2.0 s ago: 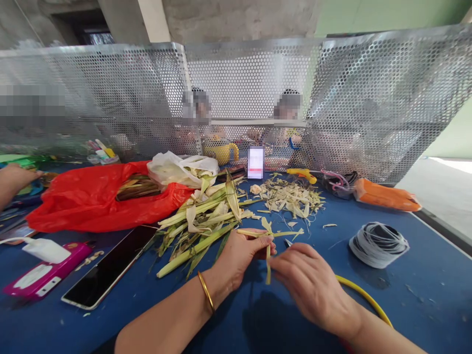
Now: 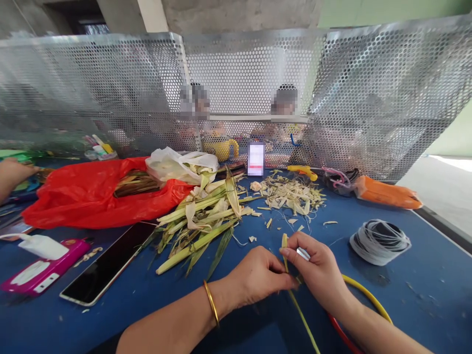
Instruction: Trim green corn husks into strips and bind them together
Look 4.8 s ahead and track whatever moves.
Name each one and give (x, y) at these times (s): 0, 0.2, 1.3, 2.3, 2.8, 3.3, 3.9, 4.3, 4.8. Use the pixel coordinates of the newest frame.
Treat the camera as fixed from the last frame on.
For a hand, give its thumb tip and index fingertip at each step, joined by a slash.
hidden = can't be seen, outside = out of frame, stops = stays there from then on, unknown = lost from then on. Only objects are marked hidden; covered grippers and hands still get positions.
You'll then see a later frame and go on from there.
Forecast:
crossed green corn husk strips: (290, 279) (286, 274) (274, 237) (282, 240) (278, 245) (268, 236) (271, 238) (272, 236) (275, 243)
left hand: (301, 282)/(280, 292) (299, 271)/(288, 285) (287, 246)/(285, 245) (255, 214)/(280, 235) (288, 249)/(289, 248) (275, 231)/(275, 233) (280, 238)/(279, 233) (275, 236)/(280, 229) (275, 243)/(276, 238)
right hand: (284, 246)/(290, 261) (287, 239)/(287, 253) (278, 269)/(272, 270) (290, 271)/(293, 281) (290, 267)/(293, 275) (300, 228)/(295, 222) (268, 264)/(278, 286) (278, 248)/(271, 247) (286, 247)/(281, 256)

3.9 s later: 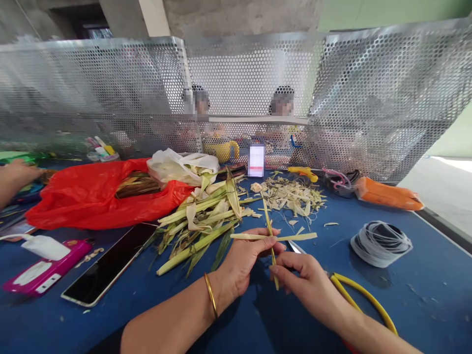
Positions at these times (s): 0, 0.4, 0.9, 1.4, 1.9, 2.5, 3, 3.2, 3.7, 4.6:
crossed green corn husk strips: (271, 239) (273, 237) (276, 244) (278, 246) (279, 244) (271, 236) (289, 235) (286, 243) (283, 236) (274, 246)
left hand: (280, 240)/(279, 234) (275, 237)/(280, 230) (275, 244)/(277, 239) (283, 241)/(288, 250) (280, 237)/(290, 244) (276, 230)/(279, 236) (260, 215)/(272, 231) (280, 237)/(281, 249) (276, 230)/(285, 239) (281, 238)/(285, 250)
right hand: (268, 265)/(278, 288) (278, 250)/(271, 249) (287, 249)/(282, 257) (287, 246)/(280, 251) (287, 247)/(279, 248) (284, 241)/(281, 239) (303, 229)/(302, 241) (296, 233)/(296, 245) (288, 242)/(284, 251) (301, 225)/(293, 223)

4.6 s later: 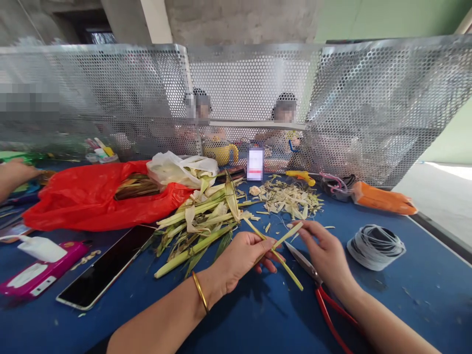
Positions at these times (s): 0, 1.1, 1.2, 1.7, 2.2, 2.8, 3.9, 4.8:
left hand: (279, 240)/(283, 253) (281, 247)/(289, 244) (282, 246)/(286, 243) (287, 252)/(287, 243) (287, 252)/(290, 245) (273, 239)/(269, 235) (277, 242)/(277, 239) (281, 250)/(279, 247)
right hand: (299, 228)/(291, 226) (286, 257)/(277, 256) (284, 258)/(274, 256) (270, 285)/(264, 282) (285, 241)/(291, 255) (285, 262)/(265, 257) (288, 268)/(280, 248) (282, 244)/(286, 256)

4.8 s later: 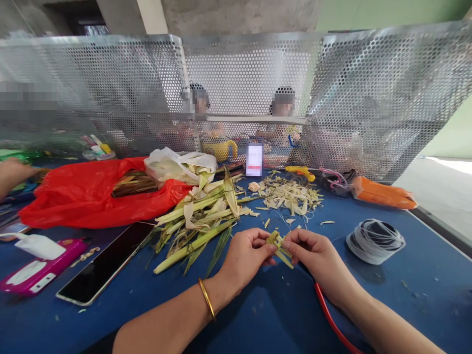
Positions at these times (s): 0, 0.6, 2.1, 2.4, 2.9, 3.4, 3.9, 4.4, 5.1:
crossed green corn husk strips: (277, 245) (282, 260) (275, 252) (270, 244) (270, 241) (269, 238) (268, 240) (268, 240) (274, 262)
left hand: (280, 246)/(277, 243) (283, 261)/(286, 263) (288, 250)/(282, 259) (283, 245)/(278, 253) (283, 246)/(279, 255) (282, 239)/(279, 238) (280, 239)/(278, 238) (277, 236)/(273, 239) (293, 261)/(285, 268)
right hand: (281, 240)/(285, 251) (278, 245)/(283, 253) (284, 236)/(284, 240) (274, 275)/(262, 273) (276, 269)/(267, 263) (281, 265)/(271, 268) (284, 244)/(282, 240) (281, 244)/(288, 263) (283, 239)/(285, 251)

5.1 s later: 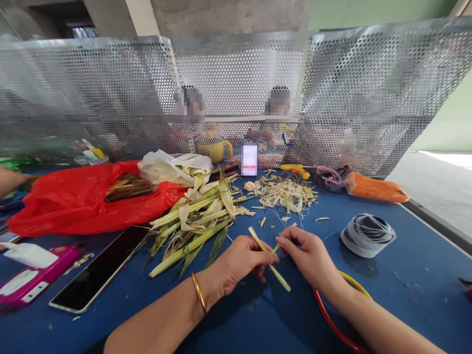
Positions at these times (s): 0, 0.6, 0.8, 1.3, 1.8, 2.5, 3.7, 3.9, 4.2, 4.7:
crossed green corn husk strips: (268, 260) (279, 279) (276, 264) (274, 262) (269, 249) (267, 237) (275, 272) (279, 275) (270, 248) (279, 274)
left hand: (286, 258)/(279, 265) (296, 273)/(287, 290) (287, 254)/(285, 269) (285, 258)/(284, 268) (277, 240)/(278, 251) (273, 239)/(270, 234) (292, 262)/(286, 275) (293, 269)/(286, 282) (275, 231)/(277, 247) (290, 265)/(285, 283)
right hand: (277, 237)/(280, 248) (273, 241)/(283, 252) (280, 228)/(277, 240) (278, 234)/(286, 250) (290, 226)/(285, 221) (271, 270)/(258, 265) (271, 243)/(278, 256) (274, 239)/(285, 254) (283, 225)/(279, 233) (278, 237)/(273, 233)

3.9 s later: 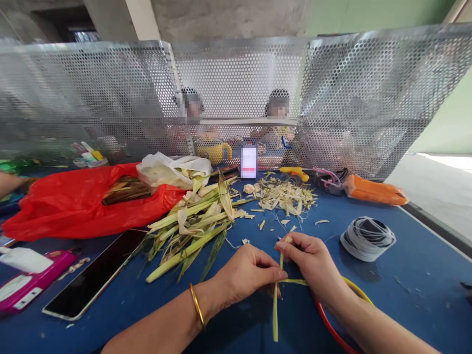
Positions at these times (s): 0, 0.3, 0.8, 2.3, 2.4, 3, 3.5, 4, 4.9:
crossed green corn husk strips: (278, 279) (269, 251) (278, 279) (268, 246) (268, 245) (274, 245) (266, 243) (274, 249) (266, 242)
left hand: (292, 273)/(285, 287) (274, 234)/(277, 251) (290, 269)/(285, 287) (276, 246)/(276, 244) (276, 246)/(276, 242) (282, 248)/(280, 244) (274, 246)/(274, 239) (285, 257)/(284, 249) (268, 241)/(263, 237)
right hand: (274, 243)/(284, 258) (282, 228)/(278, 236) (277, 240)/(272, 236) (264, 275)/(262, 279) (268, 272)/(264, 278) (274, 242)/(281, 254) (276, 253)/(265, 253) (277, 240)/(283, 251) (276, 246)/(270, 246)

